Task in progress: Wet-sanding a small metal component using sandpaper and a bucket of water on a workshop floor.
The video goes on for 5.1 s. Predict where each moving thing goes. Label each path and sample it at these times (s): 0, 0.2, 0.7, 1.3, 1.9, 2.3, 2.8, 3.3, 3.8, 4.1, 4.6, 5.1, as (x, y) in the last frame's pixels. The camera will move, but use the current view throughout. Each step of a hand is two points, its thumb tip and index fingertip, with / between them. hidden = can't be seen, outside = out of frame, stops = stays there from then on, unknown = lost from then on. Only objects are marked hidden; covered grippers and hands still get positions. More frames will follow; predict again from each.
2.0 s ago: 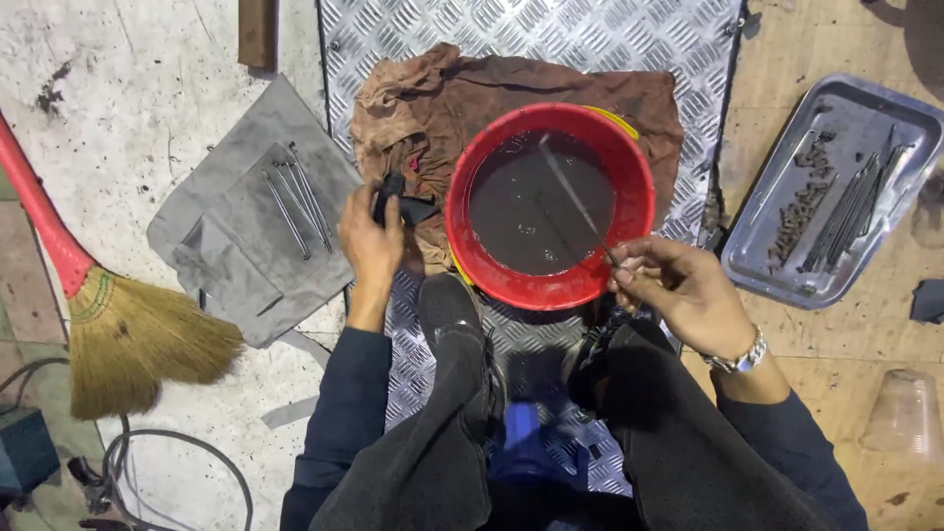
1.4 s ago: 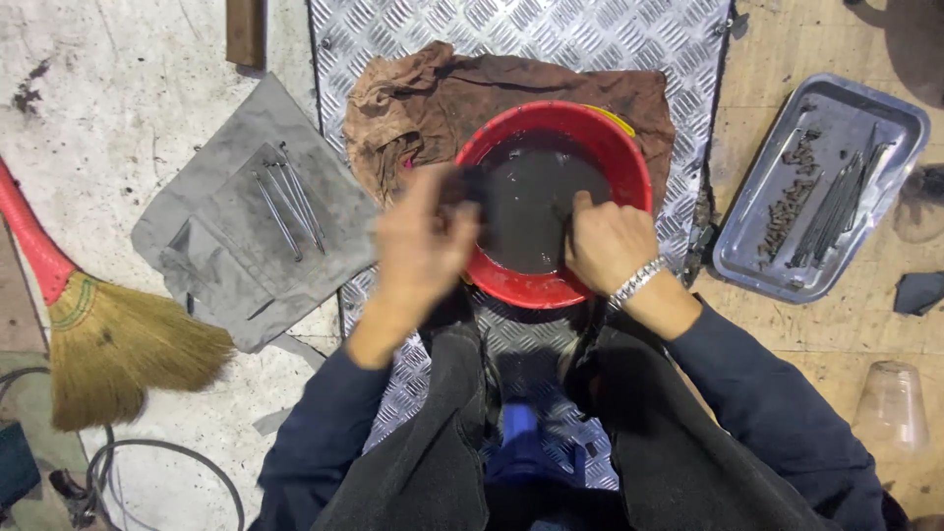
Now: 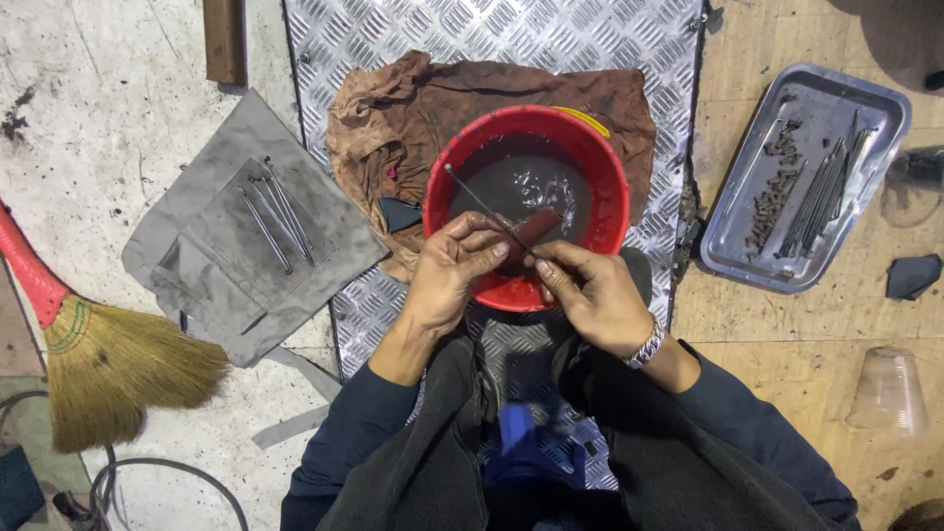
dark sandpaper with reddish-brown backing: (524, 236) (524, 237) (507, 252) (509, 242) (472, 218) (520, 257) (469, 239) (460, 225) (465, 236) (441, 228) (497, 264) (479, 260)
thin metal spoke: (493, 215) (489, 218) (487, 225) (491, 215) (502, 216) (502, 213) (495, 225) (498, 231) (497, 235) (491, 236) stops
left hand: (504, 250)/(500, 228) (504, 247)/(501, 220) (492, 235)/(500, 201) (511, 239)/(505, 226) (467, 205)/(462, 198) (520, 248)/(511, 235) (482, 228)/(471, 220) (451, 213)/(444, 201) (460, 225)/(449, 215) (431, 216)/(423, 208) (494, 252)/(480, 238) (474, 249)/(463, 239)
right hand: (542, 262)/(525, 261) (541, 266)/(528, 271) (545, 268)/(537, 268) (553, 260)/(549, 249) (554, 262)/(550, 260) (551, 260)/(550, 263) (554, 262)/(552, 266) (553, 268)/(537, 278) (554, 268)/(537, 281) (556, 268)/(548, 268) stops

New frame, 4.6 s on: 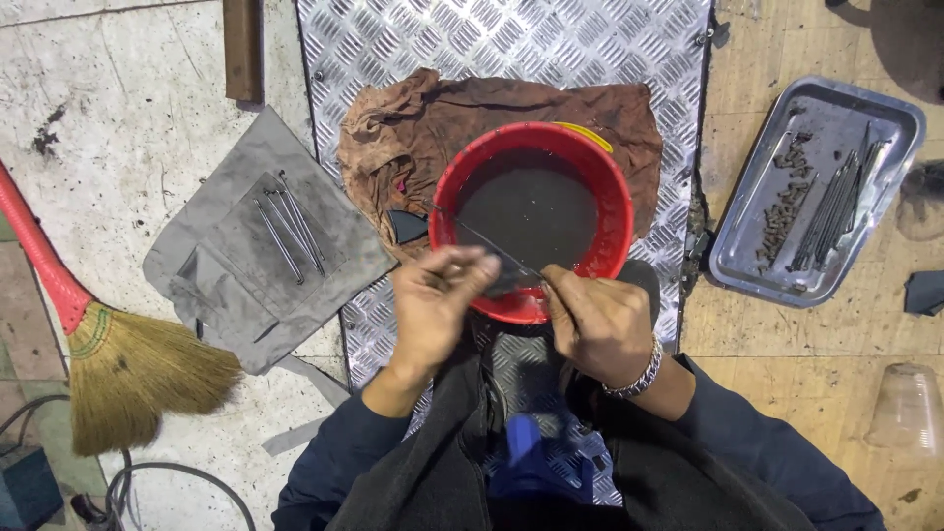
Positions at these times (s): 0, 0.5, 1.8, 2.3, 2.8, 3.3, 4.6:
dark sandpaper with reddish-brown backing: (501, 274) (484, 270) (485, 259) (494, 265) (484, 256) (467, 242) (498, 264)
left hand: (499, 263)/(486, 249) (479, 259)/(469, 250) (477, 248)/(467, 240) (487, 252)/(476, 242) (475, 244)/(467, 234) (465, 228)/(461, 217) (489, 250)/(482, 240)

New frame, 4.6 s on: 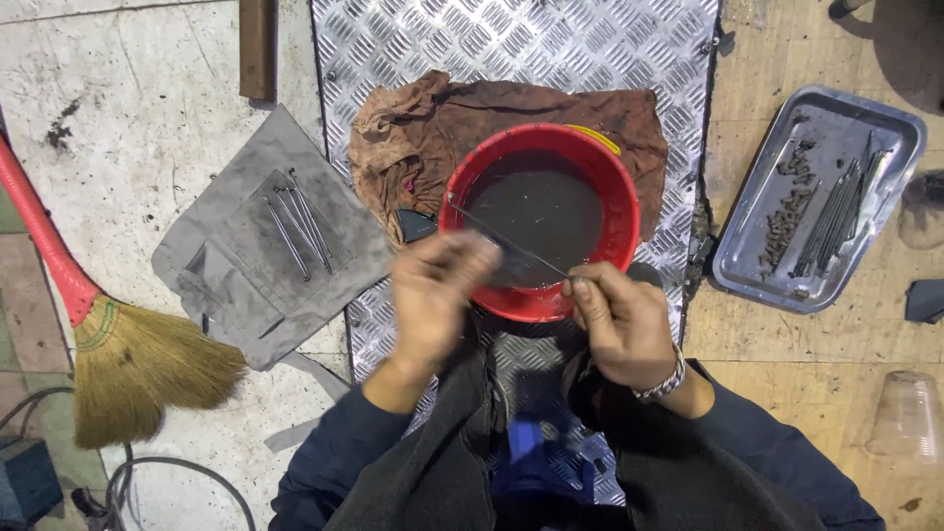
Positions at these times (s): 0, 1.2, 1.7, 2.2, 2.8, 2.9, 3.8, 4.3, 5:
dark sandpaper with reddish-brown backing: (501, 265) (529, 281) (493, 270) (503, 269) (496, 271) (472, 259) (491, 268) (477, 257) (484, 259)
thin metal spoke: (510, 243) (503, 242) (500, 249) (498, 243) (508, 264) stops
left hand: (493, 251)/(486, 241) (522, 277)/(513, 266) (482, 260)/(472, 249) (497, 262)/(488, 240) (486, 259)/(484, 260) (464, 246)/(460, 248) (480, 255)/(476, 254) (464, 243)/(461, 242) (463, 247)/(461, 245)
right hand: (572, 280)/(555, 286) (571, 272)/(567, 278) (568, 272)/(563, 279) (563, 279)/(548, 264) (544, 289)/(535, 289) (546, 288)/(536, 286) (564, 276)/(557, 278) (559, 282)/(554, 274) (569, 286)/(551, 307)

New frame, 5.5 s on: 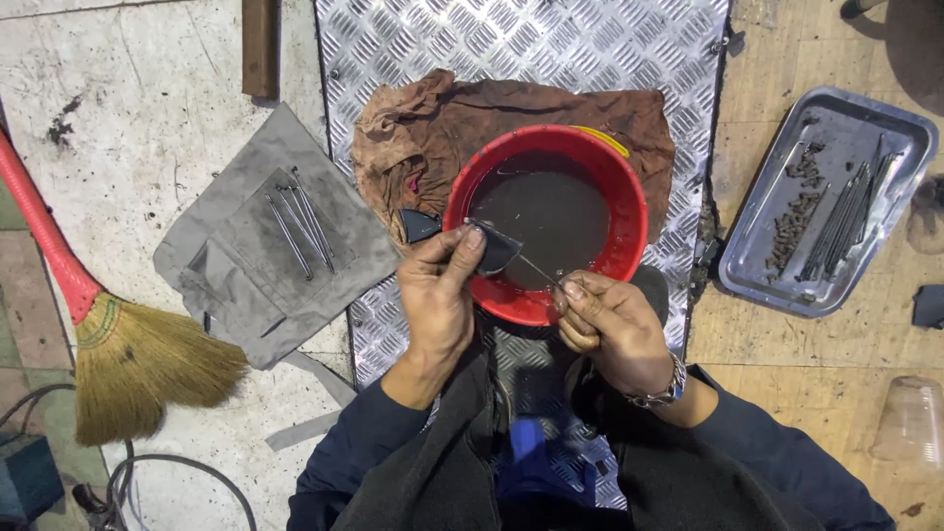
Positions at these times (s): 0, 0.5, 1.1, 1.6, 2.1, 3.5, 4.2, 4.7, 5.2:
dark sandpaper with reddish-brown backing: (494, 249) (493, 254) (502, 259) (519, 267) (531, 276) (533, 273) (516, 265) (528, 270) (520, 267)
left hand: (473, 234)/(474, 233) (475, 236)/(473, 234) (493, 244)/(494, 242) (505, 256)/(504, 252) (525, 266)/(516, 262) (523, 263)/(518, 257) (506, 251)/(505, 246) (517, 258)/(514, 254) (505, 251)/(504, 247)
right hand: (571, 283)/(560, 305) (552, 291)/(543, 275) (577, 277)/(570, 282) (575, 276)/(569, 283) (578, 280)/(574, 283) (582, 278)/(571, 291) (587, 279)/(584, 284) stops

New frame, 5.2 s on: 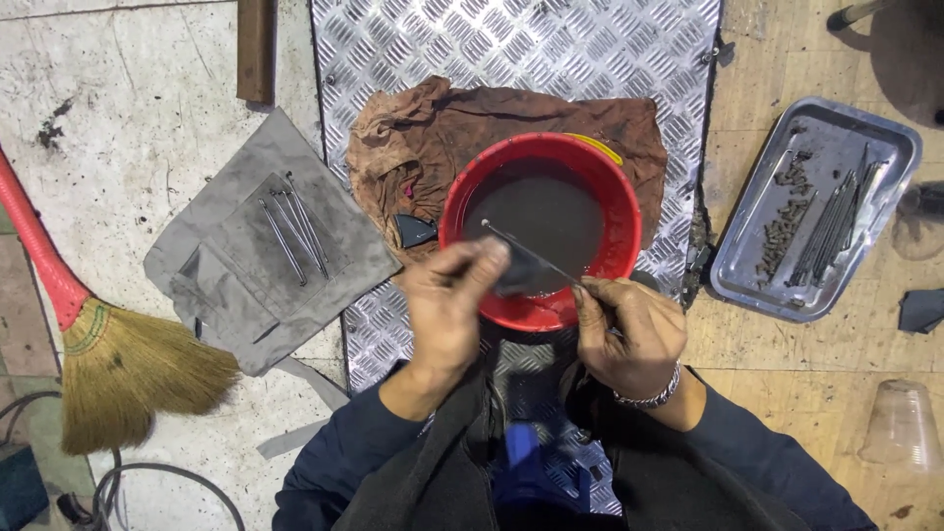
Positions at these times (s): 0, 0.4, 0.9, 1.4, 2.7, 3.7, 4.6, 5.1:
dark sandpaper with reddish-brown backing: (519, 268) (506, 260) (514, 265) (521, 271) (535, 273) (518, 243) (512, 223) (507, 216)
thin metal spoke: (534, 255) (536, 258) (539, 261) (534, 258) (534, 255) (538, 282) (535, 270) (528, 274)
left hand: (504, 253)/(503, 249) (491, 243)/(491, 239) (502, 254)/(494, 246) (511, 259)/(507, 254) (524, 263)/(520, 253) (508, 244)/(495, 240) (502, 229)/(507, 244) (478, 224)/(505, 253)
right hand: (583, 283)/(587, 289) (584, 281)/(586, 286) (593, 276)/(579, 287) (594, 264)/(574, 299) (590, 269)/(575, 304) (571, 297)/(555, 315) (570, 299)/(563, 304) (567, 306)/(565, 314)

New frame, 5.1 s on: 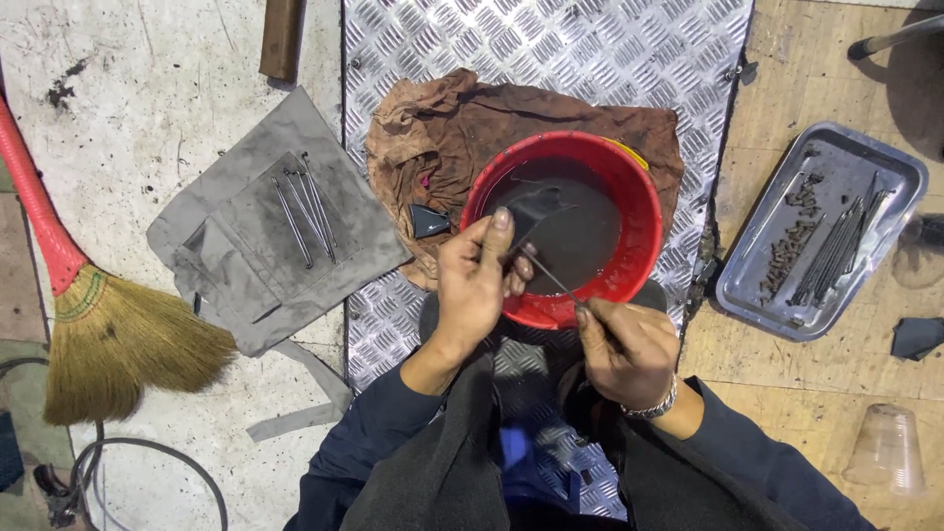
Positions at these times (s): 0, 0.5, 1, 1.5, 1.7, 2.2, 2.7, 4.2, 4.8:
dark sandpaper with reddish-brown backing: (531, 211) (541, 209) (534, 204) (553, 230) (547, 228) (551, 242) (555, 244) (542, 259) (541, 253)
thin metal spoke: (546, 271) (553, 268) (550, 269) (556, 276) (556, 275) (567, 272) (565, 271) (579, 264) (564, 270)
left hand: (502, 216)/(526, 248) (523, 226)/(535, 234) (523, 227)/(535, 252) (532, 242)/(535, 252) (515, 250)/(526, 239) (541, 262)/(535, 244) (553, 265)/(564, 243) (552, 262)/(558, 252) (555, 272)/(549, 233)
right hand: (583, 305)/(580, 314) (588, 303)/(586, 310) (584, 303)/(583, 308) (573, 291)/(565, 280) (577, 291)/(565, 288) (578, 288)/(572, 292) (576, 282)/(573, 287) (587, 276)/(580, 285) (574, 279)/(574, 285)

